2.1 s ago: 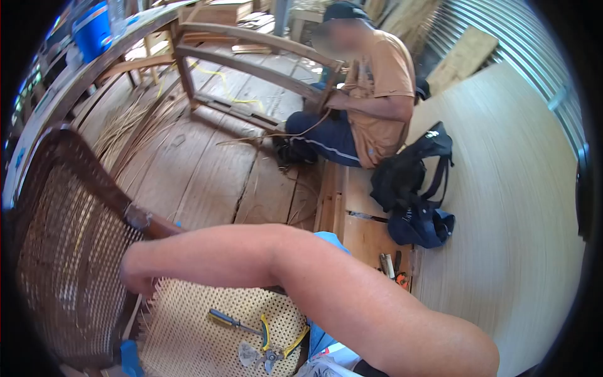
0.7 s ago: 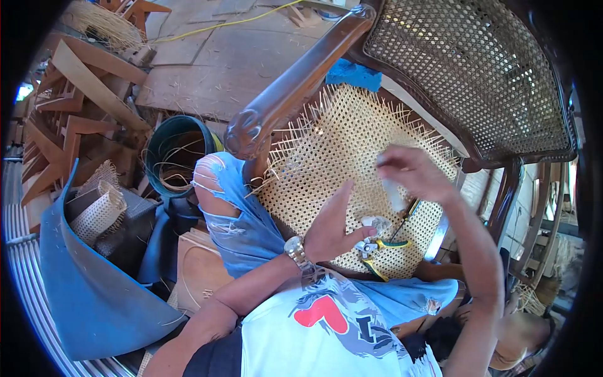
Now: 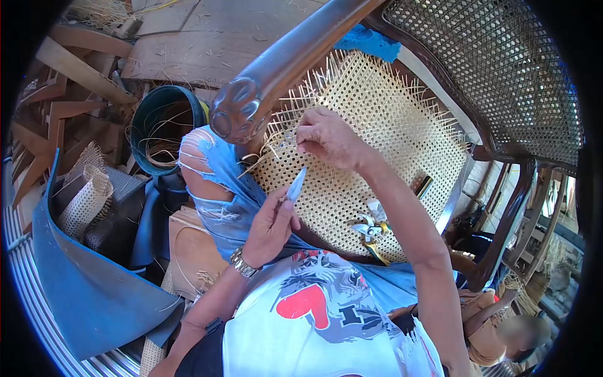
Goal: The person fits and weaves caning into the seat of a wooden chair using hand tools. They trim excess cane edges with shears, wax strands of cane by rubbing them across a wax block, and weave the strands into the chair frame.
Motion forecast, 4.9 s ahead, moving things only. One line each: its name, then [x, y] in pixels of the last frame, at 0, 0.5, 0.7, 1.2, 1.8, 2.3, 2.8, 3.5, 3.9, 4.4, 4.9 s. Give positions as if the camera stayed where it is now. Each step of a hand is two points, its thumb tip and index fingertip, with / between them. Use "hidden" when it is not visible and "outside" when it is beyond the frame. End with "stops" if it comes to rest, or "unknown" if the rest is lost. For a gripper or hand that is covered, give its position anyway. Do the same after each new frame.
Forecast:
small steel knife: [295, 187] [299, 151] [293, 139] [278, 128] [299, 153] [303, 147] [295, 154] [290, 161] [287, 165] hidden hidden
thin cane strand: [269, 155] [273, 146] [270, 145] [301, 136] [306, 132] [304, 130] [304, 137] [284, 152] [290, 145] stops
left hand: [289, 209]/[294, 193] [294, 154]/[290, 162] [291, 145]/[292, 154] [296, 135]/[297, 147] [296, 160]/[291, 169] [302, 153]/[304, 161] [301, 148]/[301, 157] [144, 213]/[146, 228] [292, 165]/[273, 164] [266, 165]/[252, 169] [277, 165]/[259, 161]
right hand: [302, 143]/[301, 138] [324, 133]/[323, 130] [317, 134]/[313, 130] [316, 134]/[316, 131] [321, 125]/[325, 122] [320, 124]/[318, 122] [319, 135]/[313, 134] [318, 146]/[312, 138] [319, 138]/[318, 139] [311, 131]/[327, 117] [320, 131]/[318, 127]

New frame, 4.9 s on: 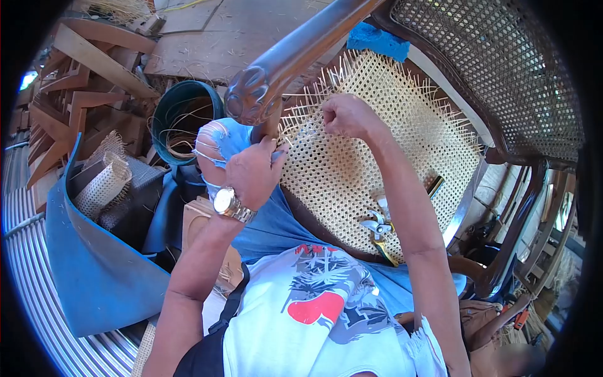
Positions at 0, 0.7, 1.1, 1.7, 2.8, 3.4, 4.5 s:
small steel knife: hidden [313, 133] [305, 144] [352, 185] hidden hidden [293, 173]
thin cane strand: [300, 134] [319, 125] [312, 131] hidden [317, 131] hidden [271, 161]
left hand: [288, 154]/[272, 150] [316, 130]/[306, 132] [313, 138]/[304, 146] [330, 159]/[319, 141] [310, 131]/[304, 142] [314, 135]/[306, 143] [289, 177]/[294, 175]
right hand: [333, 126]/[331, 122] [331, 129]/[335, 122] [332, 128]/[331, 123] [354, 197]/[350, 193] [334, 121]/[332, 122] [349, 122]/[346, 120] [301, 136]/[294, 127]

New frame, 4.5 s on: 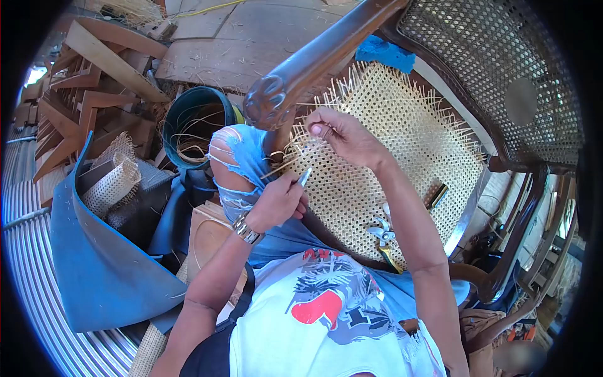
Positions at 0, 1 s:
small steel knife: [303, 179] [322, 202]
left hand: [300, 183]/[304, 181] [315, 209]/[307, 210]
right hand: [312, 144]/[306, 135] [450, 228]/[467, 207]

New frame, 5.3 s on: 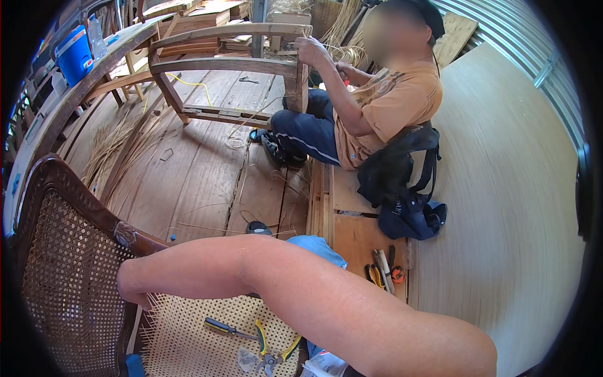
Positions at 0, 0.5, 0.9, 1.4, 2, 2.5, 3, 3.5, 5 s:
dark wooden armchair: hidden [125, 325] [125, 301] [122, 287] [136, 273] [129, 273] stops

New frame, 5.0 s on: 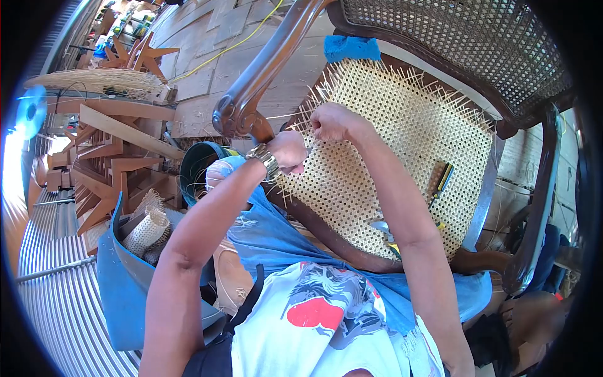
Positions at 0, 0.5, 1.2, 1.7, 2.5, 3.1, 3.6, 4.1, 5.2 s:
small steel knife: [307, 153] [309, 154] [304, 162] [308, 152] [308, 154] [310, 150] [304, 158] [298, 167] [300, 159]
left hand: [302, 154]/[295, 166] [306, 156]/[307, 165] [306, 158]/[304, 165] [313, 149]/[309, 153] [307, 159]/[309, 157] [306, 151]/[305, 163] [310, 147]/[304, 158] [311, 164]/[297, 162] [307, 154]/[305, 160]
right hand: [321, 134]/[321, 131] [324, 137]/[321, 137] [325, 135]/[322, 133] [323, 139]/[321, 135] [323, 142]/[320, 136] [319, 134]/[320, 133] [315, 143]/[315, 142] [320, 155]/[321, 141] [318, 144]/[317, 142]

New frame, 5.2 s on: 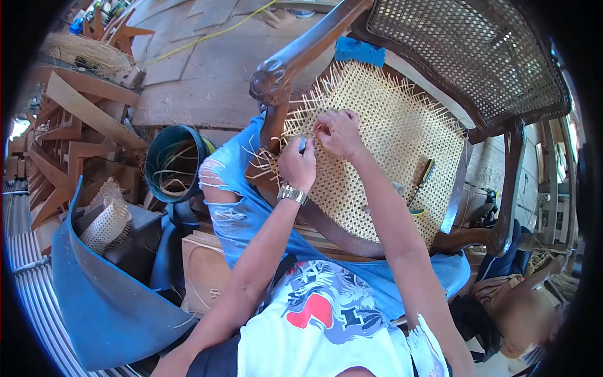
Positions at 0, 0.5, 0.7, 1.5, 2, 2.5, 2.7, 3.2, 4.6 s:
small steel knife: [302, 145] [282, 160] [280, 156] [262, 157] [258, 174] [255, 191] [277, 176] [298, 138] [301, 136]
thin cane strand: [311, 137] [283, 143] [280, 141] [278, 137] [302, 125] hidden hidden hidden hidden
left hand: [311, 141]/[306, 147] [289, 152]/[288, 149] [286, 147]/[285, 146] [271, 144]/[269, 152] [302, 127]/[297, 131] [263, 192]/[265, 195] [283, 165]/[288, 165] [293, 141]/[290, 135] [296, 133]/[285, 146]
right hand: [321, 133]/[320, 131] [316, 132]/[317, 128] [316, 127]/[318, 128] [328, 120]/[340, 115] [308, 125]/[314, 114] [301, 114]/[304, 114] [308, 118]/[313, 119] [313, 117]/[318, 117] [313, 121]/[315, 118]

